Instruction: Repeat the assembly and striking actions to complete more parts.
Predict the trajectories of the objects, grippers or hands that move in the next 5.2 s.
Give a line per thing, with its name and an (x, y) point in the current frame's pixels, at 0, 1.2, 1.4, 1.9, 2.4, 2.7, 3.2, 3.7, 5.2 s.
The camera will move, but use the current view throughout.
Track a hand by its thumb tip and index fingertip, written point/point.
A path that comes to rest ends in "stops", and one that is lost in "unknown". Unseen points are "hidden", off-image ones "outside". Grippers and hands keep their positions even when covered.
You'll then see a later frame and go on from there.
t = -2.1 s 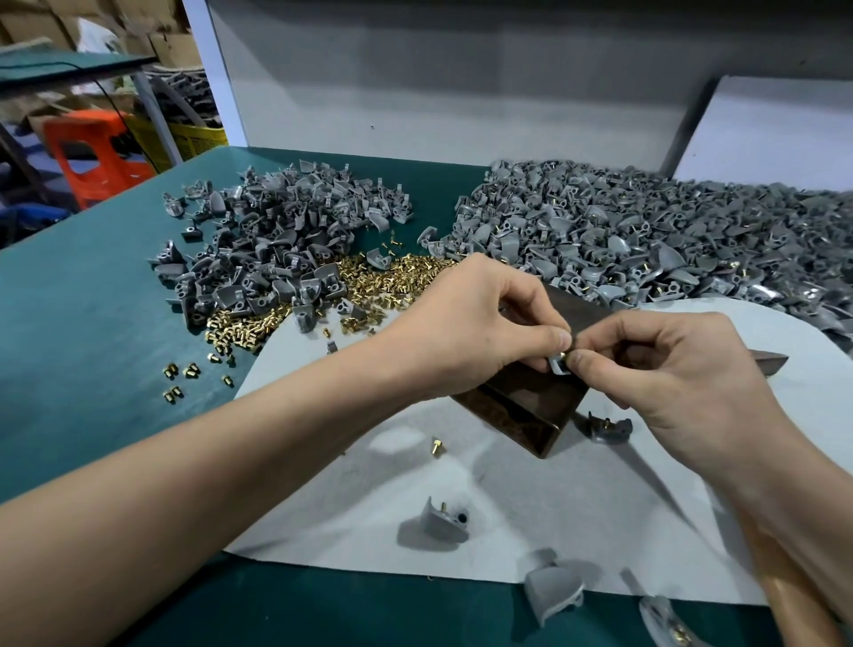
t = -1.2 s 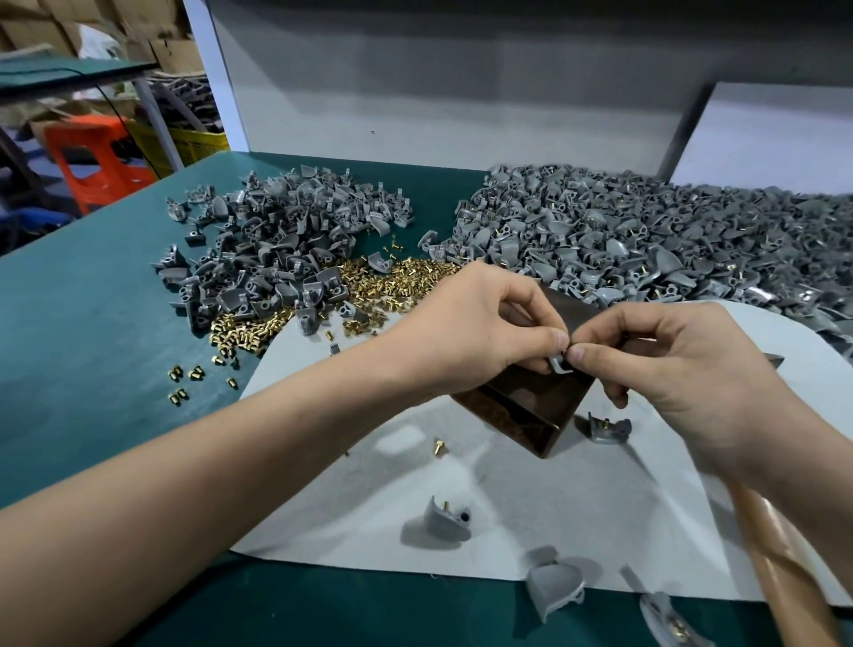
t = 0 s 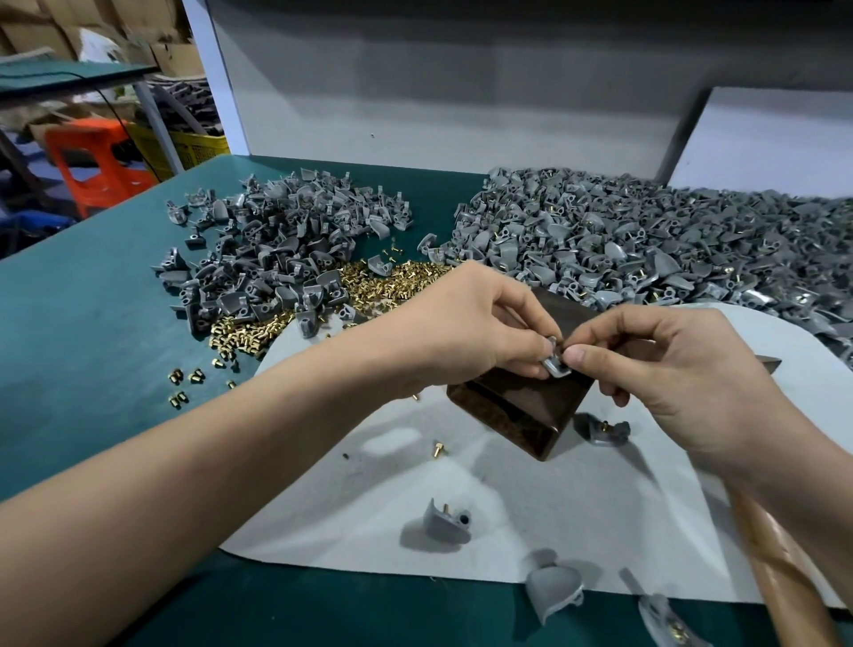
gray plastic part: (556, 363) (563, 374) stops
left hand: (546, 355)/(551, 350) (548, 373)/(551, 363) (551, 375)/(553, 367) stops
right hand: (551, 358)/(561, 358) (557, 363)/(565, 369) (556, 365)/(565, 371) (554, 365)/(559, 371) (566, 367)/(564, 366) stops

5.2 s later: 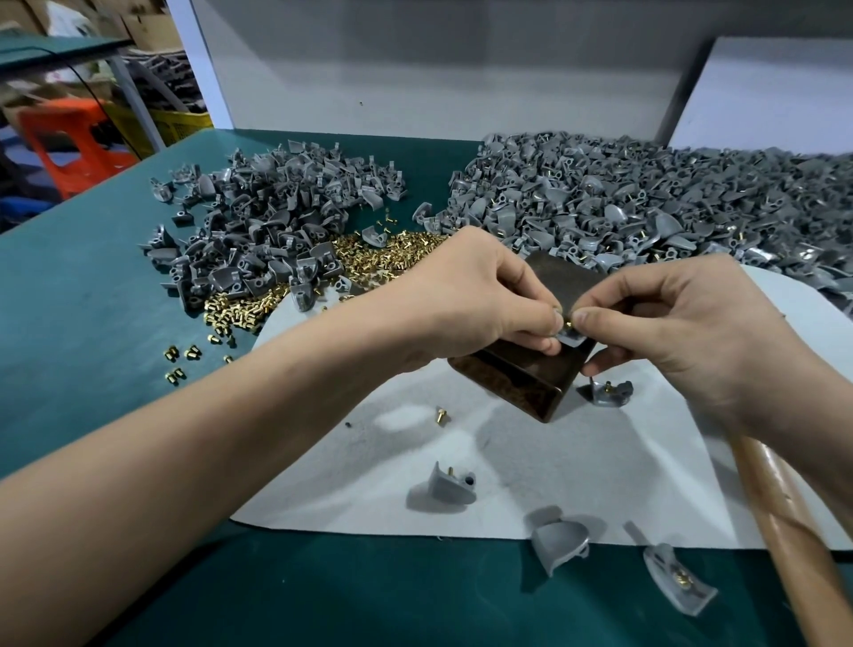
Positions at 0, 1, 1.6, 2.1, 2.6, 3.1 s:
gray plastic part: (570, 336) (572, 335) (572, 329) (575, 316) (558, 324) (553, 325)
small brass insert: (568, 326) (572, 323) (573, 319) (576, 305) (558, 317) (551, 320)
hammer with wooden handle: (764, 474) (764, 474) (764, 474) (764, 474) outside (784, 299)
left hand: (553, 340)/(555, 333) (551, 337)/(554, 333) (555, 331)/(555, 333) (557, 315)/(558, 308) (545, 321)/(547, 316) (535, 319)/(539, 314)
right hand: (563, 323)/(567, 330) (577, 311)/(562, 328) (593, 294)/(576, 315) (638, 273)/(660, 293) (759, 409)/(734, 404) (667, 271)/(626, 219)

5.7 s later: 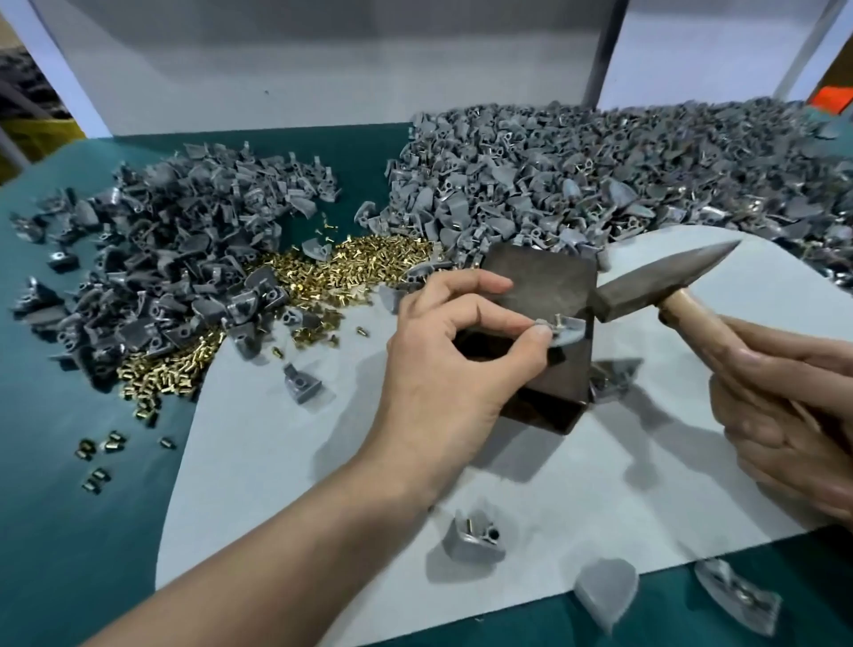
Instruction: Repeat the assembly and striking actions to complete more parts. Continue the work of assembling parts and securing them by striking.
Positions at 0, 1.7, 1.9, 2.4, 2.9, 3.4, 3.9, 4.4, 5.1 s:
hammer with wooden handle: hidden (690, 316) (789, 268) (783, 380) (748, 391) (749, 403) (767, 427) stops
gray plastic part: hidden hidden hidden hidden hidden (554, 274) (533, 339) stops

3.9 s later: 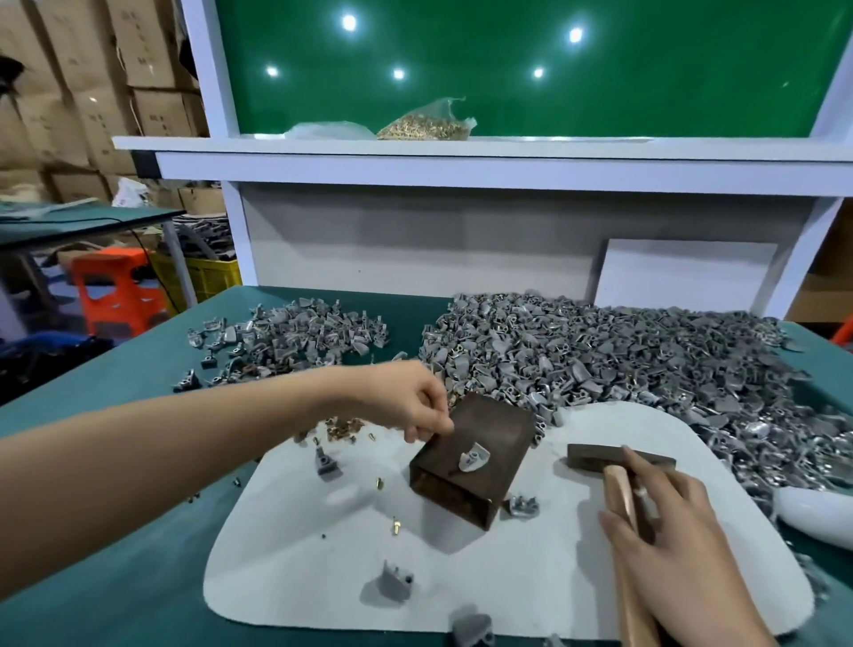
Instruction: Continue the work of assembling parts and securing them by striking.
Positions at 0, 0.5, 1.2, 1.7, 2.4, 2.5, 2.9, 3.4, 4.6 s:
gray plastic part: (473, 458) (473, 458) (473, 458) (479, 446) (489, 450) (488, 451) (488, 453) (485, 453) (487, 459)
small brass insert: hidden hidden (468, 378) (475, 404) (483, 438) (479, 446) (469, 447) (474, 448) (470, 455)
left hand: (449, 423)/(440, 429) (359, 387)/(358, 400) (465, 381)/(471, 389) (485, 451)/(469, 444) (471, 448)/(473, 442) (471, 448)/(473, 444) (472, 449)/(469, 450) (470, 443)/(470, 446) (472, 448)/(472, 453)
right hand: (598, 516)/(611, 444) (601, 489)/(593, 443) (468, 382)/(458, 379) (464, 417)/(461, 414) (486, 442)/(469, 432) (481, 452)/(462, 439) (465, 442)/(449, 434) (471, 445)/(463, 441) (468, 450)/(467, 455)

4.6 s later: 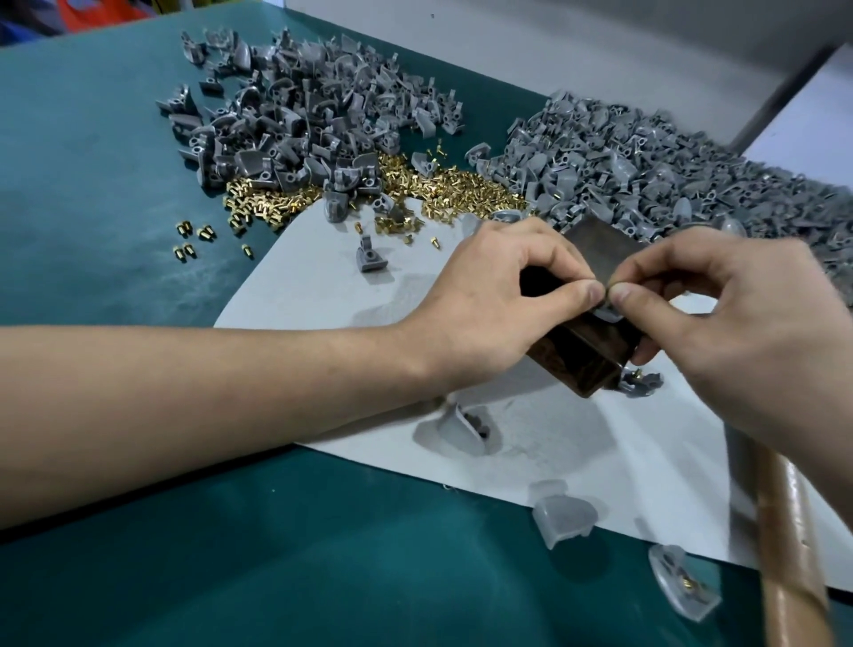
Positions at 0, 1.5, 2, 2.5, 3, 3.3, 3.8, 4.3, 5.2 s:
right hand: (604, 290)/(604, 298) (605, 286)/(614, 293) (603, 293)/(606, 298) (602, 294)/(607, 300) (599, 297)/(605, 300) (603, 297)/(606, 300) (599, 293)/(607, 305) (598, 295)/(607, 305) (696, 409)/(800, 397)

